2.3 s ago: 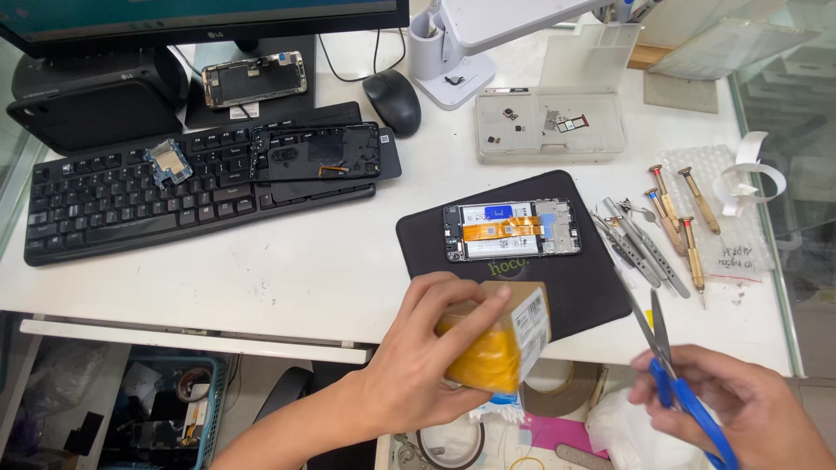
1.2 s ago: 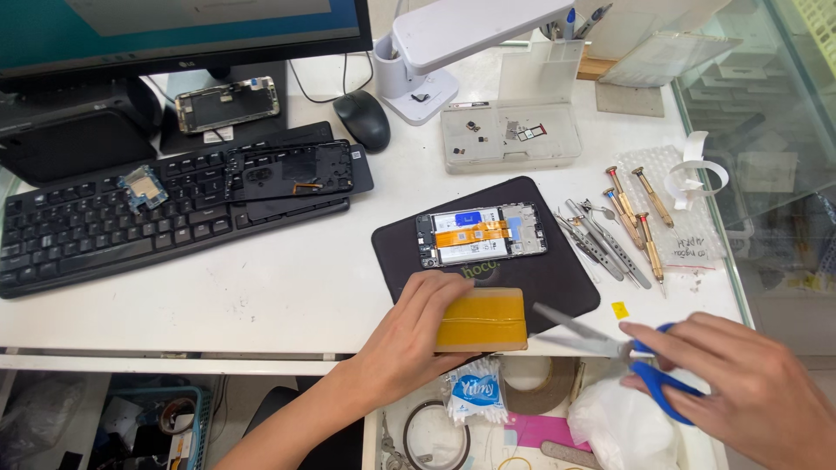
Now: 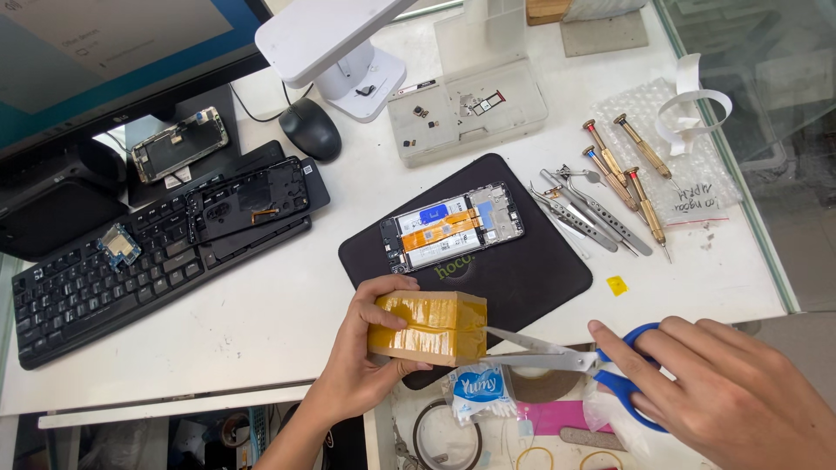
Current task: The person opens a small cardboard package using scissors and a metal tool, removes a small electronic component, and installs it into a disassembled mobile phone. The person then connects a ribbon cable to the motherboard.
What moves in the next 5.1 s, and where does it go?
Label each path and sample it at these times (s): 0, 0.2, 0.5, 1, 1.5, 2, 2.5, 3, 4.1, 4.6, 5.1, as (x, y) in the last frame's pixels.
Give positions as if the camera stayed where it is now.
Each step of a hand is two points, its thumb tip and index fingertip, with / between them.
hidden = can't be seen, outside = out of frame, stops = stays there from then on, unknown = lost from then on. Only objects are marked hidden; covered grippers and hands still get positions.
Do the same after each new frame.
small cardboard box with yellow tape: (428, 328) (429, 325) (429, 326) (430, 327) (432, 318) (408, 335) (432, 338) (432, 338) (430, 341) (429, 353) (446, 387)
blue-handled scissors: (590, 362) (591, 363) (589, 398) (584, 384) (548, 383) (659, 301) (620, 255) stops
left hand: (433, 366)/(401, 322) (432, 365)/(399, 320) (435, 367)/(402, 324) (440, 367)/(405, 326) (445, 353)/(413, 320) (405, 376)/(386, 293) (421, 372)/(423, 295) (426, 375)/(422, 297) (421, 354)/(432, 302) (414, 371)/(437, 308) (433, 425)/(452, 331)
right hand: (636, 405)/(602, 329) (647, 396)/(623, 339) (626, 451)/(621, 386) (623, 430)/(618, 371) (593, 404)/(569, 359) (669, 347)/(690, 302) (577, 335)/(563, 307) (492, 392)/(484, 371) (474, 333)/(477, 321) (475, 360)/(478, 344) (506, 358)/(516, 360)

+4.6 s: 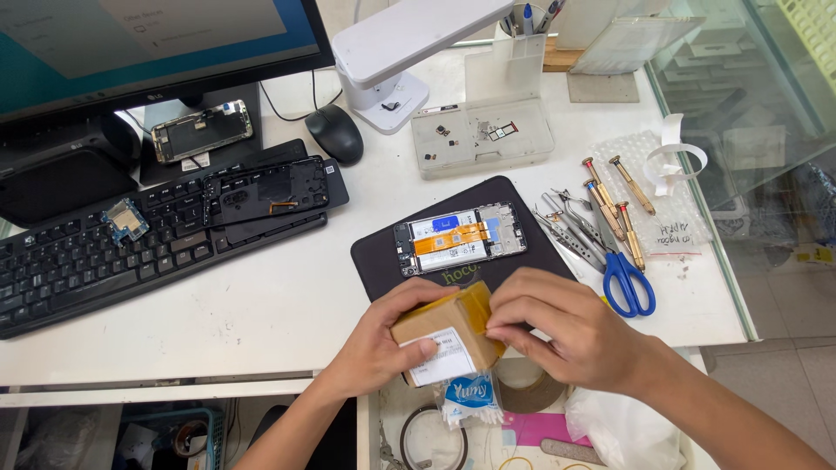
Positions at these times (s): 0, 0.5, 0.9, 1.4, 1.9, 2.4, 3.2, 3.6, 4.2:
small cardboard box with yellow tape: (447, 334) (463, 365) (442, 338) (454, 315) (425, 311) (442, 307) (450, 299) (444, 298) (436, 301)
white desk drawer: (536, 420) (536, 420) (536, 420) (536, 420) (536, 420) (536, 420) (536, 420) (536, 420) (522, 403)
strip of yellow tape: hidden (510, 339) (482, 327) (433, 307) (471, 310) (507, 298) hidden hidden hidden
left hand: (437, 346)/(452, 296) (451, 399)/(468, 315) (447, 377)/(461, 313) (452, 358)/(435, 265) (429, 345)/(426, 267) (439, 342)/(429, 277) (442, 341)/(448, 268) (444, 335)/(436, 262) (436, 340)/(431, 271)
right hand: (495, 336)/(500, 320) (527, 332)/(535, 334) (473, 340)/(478, 341) (504, 237)/(507, 241) (486, 343)/(479, 288) (509, 319)/(512, 288) (521, 332)/(508, 323) (528, 376)/(520, 360) (522, 468)/(533, 450)

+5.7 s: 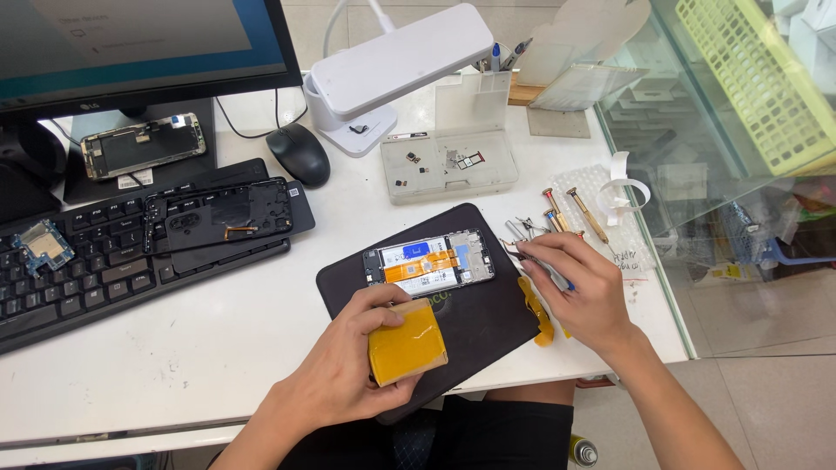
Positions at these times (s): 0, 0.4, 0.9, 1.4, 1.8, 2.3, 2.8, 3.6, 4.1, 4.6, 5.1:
curved metal tweezers: hidden hidden (550, 256) (570, 243) (484, 375) (475, 380) (475, 375) (486, 376) (470, 373) (465, 368) (523, 343)
left hand: (418, 377)/(398, 313) (417, 376)/(395, 313) (419, 371)/(397, 307) (420, 377)/(406, 309) (426, 374)/(404, 306) (424, 375)/(403, 309) (425, 376)/(401, 311) (422, 380)/(393, 321) (419, 379)/(393, 323) (420, 378)/(391, 322) (420, 386)/(388, 334)
right hand: (525, 266)/(521, 247) (513, 277)/(513, 259) (545, 257)/(550, 245) (582, 216)/(581, 211) (488, 403)/(476, 354) (477, 386)/(478, 363) (476, 379)/(474, 353) (492, 374)/(486, 353) (478, 377)/(473, 352) (465, 366)/(464, 344) (523, 337)/(524, 322)

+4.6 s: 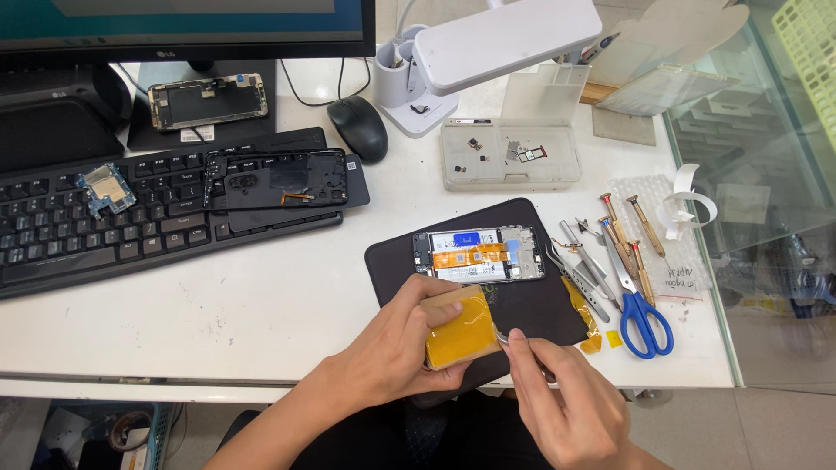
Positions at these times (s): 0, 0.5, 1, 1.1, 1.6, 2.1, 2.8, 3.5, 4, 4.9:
small cardboard box with yellow tape: (461, 329) (460, 339) (461, 342) (459, 343) (455, 353) (455, 342) (457, 343) (466, 351) stops
curved metal tweezers: (528, 358) (600, 338) (533, 349) (527, 353) (586, 298) (535, 359) (525, 359) (529, 348) (532, 340) (534, 340)
left hand: (468, 365)/(454, 305) (466, 373)/(452, 316) (466, 376)/(452, 323) (466, 371)/(452, 324) (466, 388)/(450, 335) (468, 379)/(452, 322) (471, 379)/(451, 320) (466, 389)/(461, 334) (470, 386)/(456, 329) (455, 398)/(476, 320)
right hand: (516, 358)/(521, 335) (588, 334)/(591, 319) (501, 348)/(500, 329) (498, 347)/(503, 330) (547, 296)/(548, 303) (538, 366)/(533, 334) (527, 372)/(524, 343) (591, 265)/(599, 245) (506, 353)/(507, 317) (505, 332)/(509, 331)

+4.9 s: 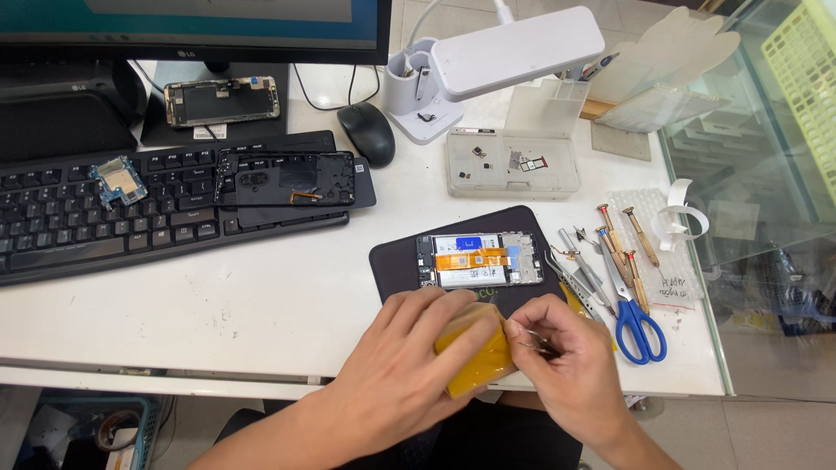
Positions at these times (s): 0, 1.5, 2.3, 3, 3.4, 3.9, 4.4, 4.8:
small cardboard box with yellow tape: (473, 350) (476, 377) (488, 358) stops
curved metal tweezers: (538, 342) (535, 350) (517, 361) (489, 362) (487, 362) (500, 365) (510, 366) (555, 373)
left hand: (462, 394)/(486, 318) (482, 418)/(483, 341) (461, 399)/(468, 314) (456, 395)/(462, 315) (454, 392)/(462, 314) (453, 394)/(465, 313) (456, 392)/(463, 311) (460, 389)/(463, 312)
right hand: (511, 333)/(514, 332) (517, 380)/(509, 357) (512, 380)/(495, 350) (502, 391)/(479, 356) (507, 393)/(486, 358) (518, 401)/(495, 362) (530, 404)/(509, 366) (579, 409)/(551, 373)

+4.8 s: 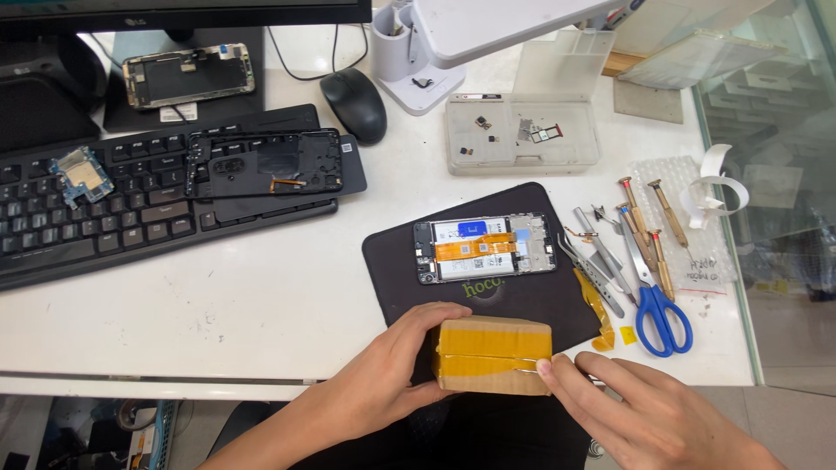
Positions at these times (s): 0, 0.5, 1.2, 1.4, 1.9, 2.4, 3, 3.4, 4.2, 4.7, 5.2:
small cardboard box with yellow tape: (492, 355) (491, 357) (500, 358) (498, 361) (489, 358) (485, 357) (492, 370) (486, 400) (495, 391) (475, 393) (466, 385)
curved metal tweezers: (562, 372) (621, 377) (587, 327) (581, 331) hidden hidden (611, 345) stops
left hand: (458, 392)/(459, 311) (456, 394)/(458, 312) (466, 391)/(470, 358) (463, 393)/(467, 362) (467, 393)/(471, 363) (470, 387)/(444, 330) (452, 348)/(451, 348) (453, 345)/(454, 341) (463, 335)/(458, 324) (463, 334)/(455, 320) (465, 351)/(461, 327)
right hand: (588, 409)/(557, 372) (641, 415)/(624, 376) (586, 342)/(585, 314) (573, 358)/(571, 319) (516, 373)/(478, 308) (499, 361)/(475, 307) (481, 369)/(471, 307) (483, 354)/(466, 335) (506, 354)/(491, 325) (479, 339)/(481, 330) (478, 329)/(490, 327)

